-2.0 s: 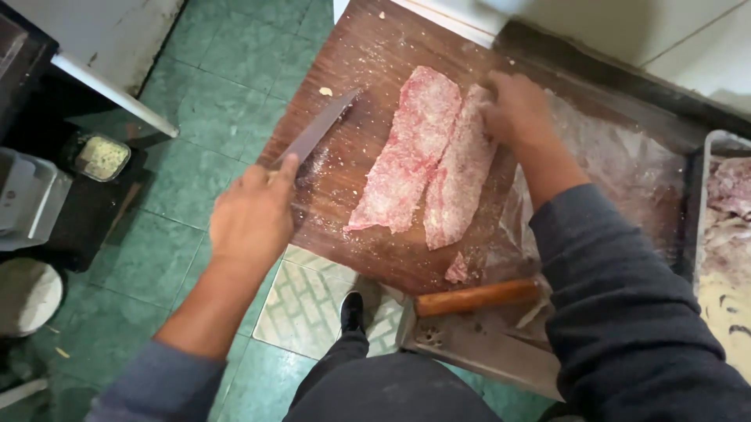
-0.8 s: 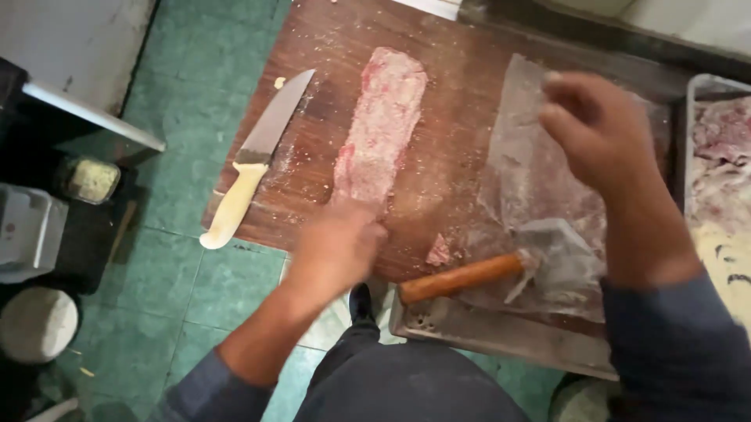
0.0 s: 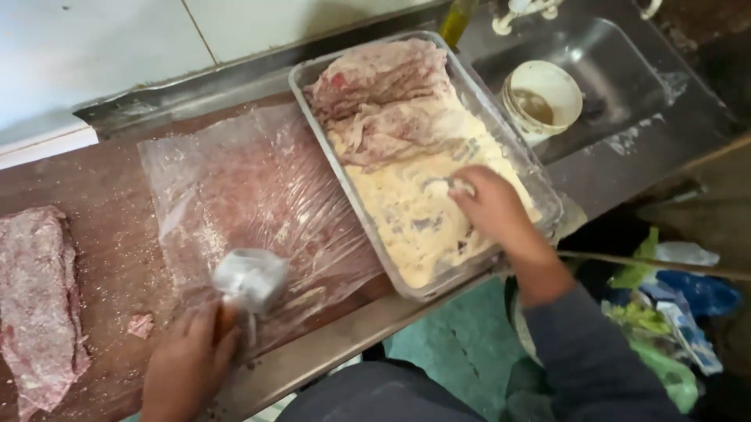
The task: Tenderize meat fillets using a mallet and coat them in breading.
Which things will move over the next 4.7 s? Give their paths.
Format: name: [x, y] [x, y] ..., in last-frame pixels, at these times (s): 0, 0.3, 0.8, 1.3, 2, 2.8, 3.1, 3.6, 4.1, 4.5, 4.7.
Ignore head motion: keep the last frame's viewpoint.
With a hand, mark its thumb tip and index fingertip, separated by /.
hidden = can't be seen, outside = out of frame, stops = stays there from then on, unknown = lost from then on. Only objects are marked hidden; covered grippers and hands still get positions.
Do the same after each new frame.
plastic-wrapped mallet with wooden handle: [231, 305] [186, 314] [191, 318] [193, 313] [199, 313] [204, 310] [200, 268] [186, 149] [204, 209] [209, 223] [231, 245]
small oval meat fillet: [393, 131] [387, 131] [396, 132] [399, 114] [255, 218] [237, 213] [227, 222] stops
left hand: [235, 336]/[215, 303] [201, 338]/[165, 315] [204, 334]/[170, 315] [204, 331]/[169, 310] [202, 343]/[174, 321] [200, 334]/[167, 309] [193, 305]/[171, 275] [206, 180]/[188, 175] [213, 234]/[195, 219] [223, 257]/[201, 258] [229, 274]/[210, 275]
right hand: [455, 197]/[457, 178] [433, 133]/[425, 111] [442, 126]/[441, 106] [421, 86]/[412, 70] [280, 162]/[262, 147] [246, 180]/[244, 168] [278, 291]/[263, 262] [265, 310]/[258, 277] [266, 309]/[261, 284] stops

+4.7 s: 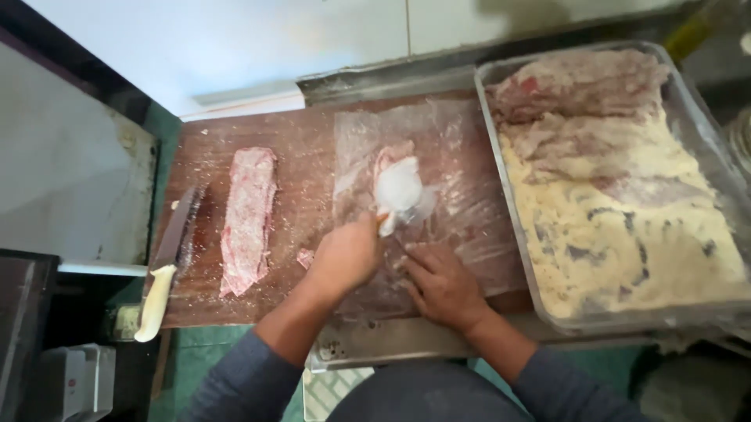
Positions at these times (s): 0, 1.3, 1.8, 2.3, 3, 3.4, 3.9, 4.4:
plastic-wrapped mallet with wooden handle: [385, 215] [367, 172] [367, 195] [361, 131] [383, 203] [379, 250] [378, 258] [326, 289]
small oval meat fillet: [397, 176] [397, 176] [397, 176] [397, 176] [397, 176] [397, 176] [380, 183] [380, 210]
left hand: [382, 239]/[365, 234] [377, 198]/[362, 186] [369, 218]/[356, 203] [376, 155]/[360, 146] [391, 220]/[376, 216] [376, 273]/[364, 265] [371, 283]/[365, 272] [340, 309]/[330, 296]
right hand: [405, 281]/[402, 260] [402, 283]/[401, 262] [404, 282]/[402, 264] [405, 282]/[404, 263] [404, 281]/[399, 265] [409, 277]/[410, 272] [392, 159]/[388, 135] [390, 165]/[390, 154]

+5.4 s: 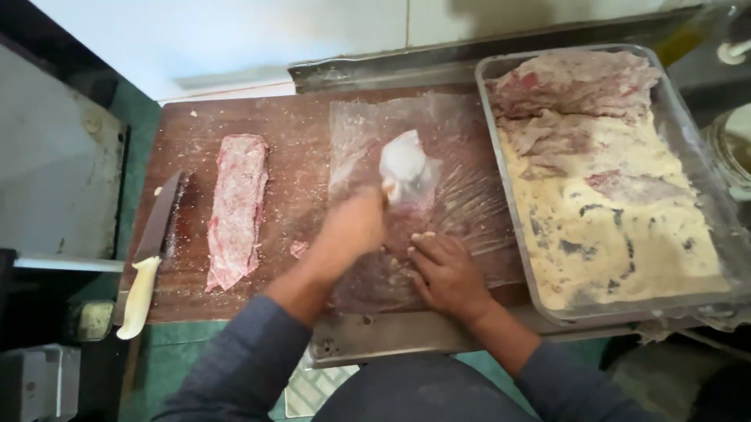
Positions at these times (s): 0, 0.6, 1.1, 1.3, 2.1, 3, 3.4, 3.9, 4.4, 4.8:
plastic-wrapped mallet with wooden handle: [388, 188] [403, 157] [404, 164] [408, 209] [373, 202] [376, 251] [403, 195] [387, 171] [406, 186] [401, 231]
left hand: [390, 218]/[372, 206] [410, 183]/[393, 174] [406, 197]/[390, 183] [408, 232]/[394, 221] [384, 228]/[363, 208] [369, 286]/[354, 266] [407, 224]/[386, 215] [395, 190]/[374, 183] [415, 208]/[397, 188] [389, 253]/[384, 220]
right hand: [411, 272]/[408, 251] [410, 274]/[412, 253] [411, 273]/[411, 252] [413, 272]/[413, 257] [414, 275]/[412, 259] [417, 272]/[417, 267] [416, 275]/[418, 270] [419, 274]/[419, 266] [419, 274]/[418, 267] [424, 271]/[429, 272]

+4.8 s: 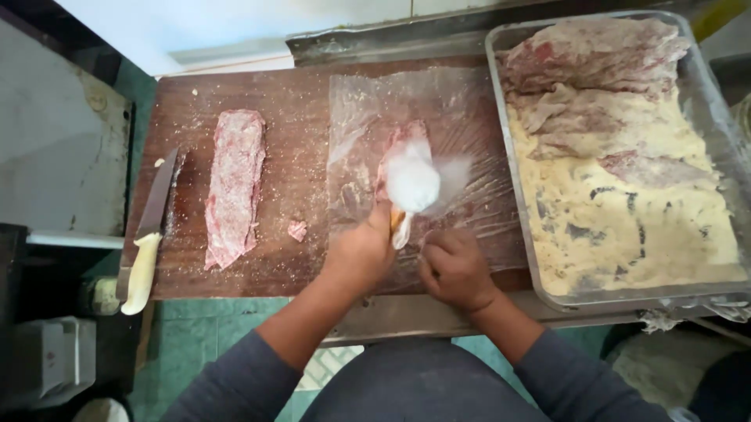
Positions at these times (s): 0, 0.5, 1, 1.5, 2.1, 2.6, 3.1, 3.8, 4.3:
knife with cream handle: [149, 232] [149, 232] [149, 232] [149, 232] [149, 232] [149, 232] [149, 231] [221, 262] [215, 278]
plastic-wrapped mallet with wooden handle: [399, 213] [378, 261] [363, 245] [326, 242] [376, 246] [385, 231] stops
small oval meat fillet: [405, 158] [405, 158] [395, 164] [403, 199] [416, 164] [354, 171] [226, 213] [283, 216] [270, 211]
left hand: [384, 237]/[380, 202] [370, 293]/[351, 286] [352, 280]/[340, 245] [324, 273]/[312, 246] [366, 265]/[356, 250] [275, 206]/[284, 196] [170, 254]/[131, 237] [211, 291]/[204, 244] [208, 308]/[200, 264]
right hand: [420, 256]/[425, 257] [443, 231]/[441, 232] [414, 160]/[412, 142] [419, 145]/[416, 139] [466, 111]/[463, 111] [421, 99]/[411, 55] [240, 259]/[237, 255] [312, 200]/[308, 176] [266, 277]/[267, 274]

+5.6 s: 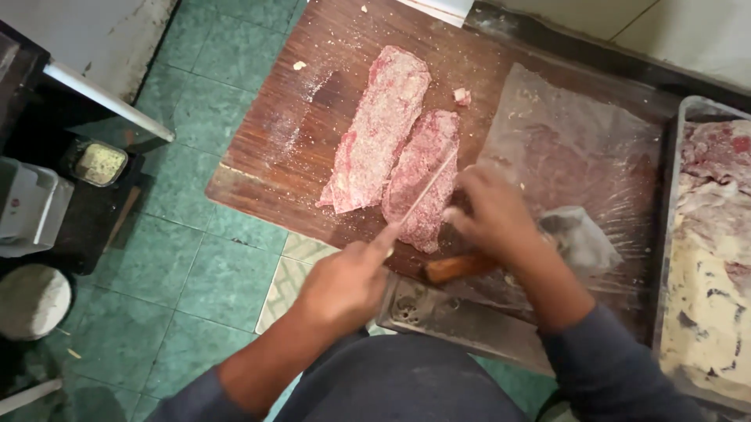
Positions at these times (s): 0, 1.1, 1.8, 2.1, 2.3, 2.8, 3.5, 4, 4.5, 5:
knife with cream handle: [397, 232] [306, 308] [282, 166] stops
plastic-wrapped mallet with wooden handle: [534, 252] [534, 252] [540, 248] [528, 249] [490, 281] [528, 194] [579, 120] [530, 200] [508, 245] [416, 162]
small oval meat fillet: [421, 179] [417, 178] [475, 155] [611, 86] [595, 147] [561, 197] stops
left hand: [382, 275]/[395, 228] [293, 347]/[294, 343] [463, 300]/[468, 280] [504, 270]/[510, 250] [464, 316]/[469, 299] [551, 247]/[546, 195] [596, 171]/[584, 132] [536, 237]/[522, 200] [499, 281]/[499, 242] [405, 203]/[400, 162]
right hand: [449, 219]/[458, 187] [460, 169]/[465, 178] [525, 133]/[535, 116] [667, 68]/[675, 63] [599, 172]/[604, 182] [548, 286]/[551, 268] [561, 292]/[561, 281] [557, 292]/[557, 283] [549, 290]/[550, 283] [463, 210]/[452, 189]

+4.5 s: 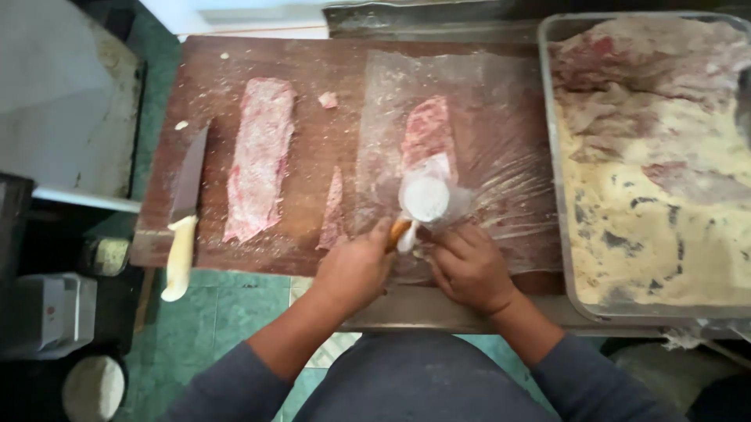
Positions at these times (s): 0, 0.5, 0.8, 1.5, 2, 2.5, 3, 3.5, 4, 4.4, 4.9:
plastic-wrapped mallet with wooden handle: [406, 223] [294, 174] [292, 179] [292, 179] [292, 179] [292, 179] [303, 167] [416, 220] [409, 242] [353, 260] [310, 285]
narrow triangular meat trimming: [333, 211] [333, 211] [338, 221] [357, 262] [423, 228] [422, 231] [423, 227] hidden hidden hidden hidden
left hand: [390, 260]/[386, 223] [287, 215]/[267, 181] [340, 234]/[323, 202] [347, 274]/[351, 254] [414, 219]/[414, 207] [408, 201]/[410, 195] [311, 183]/[296, 166] [412, 233]/[400, 218] [403, 263]/[395, 245] [371, 276]/[363, 257] [325, 298]/[317, 277]
right hand: [426, 256]/[429, 248] [338, 205]/[320, 190] [332, 221]/[335, 211] [367, 255]/[348, 252] [432, 245]/[434, 228] [435, 237]/[434, 228] [439, 236]/[436, 229] [446, 233]/[449, 230] [637, 264]/[639, 253] [583, 265]/[578, 258] [625, 292]/[634, 277]

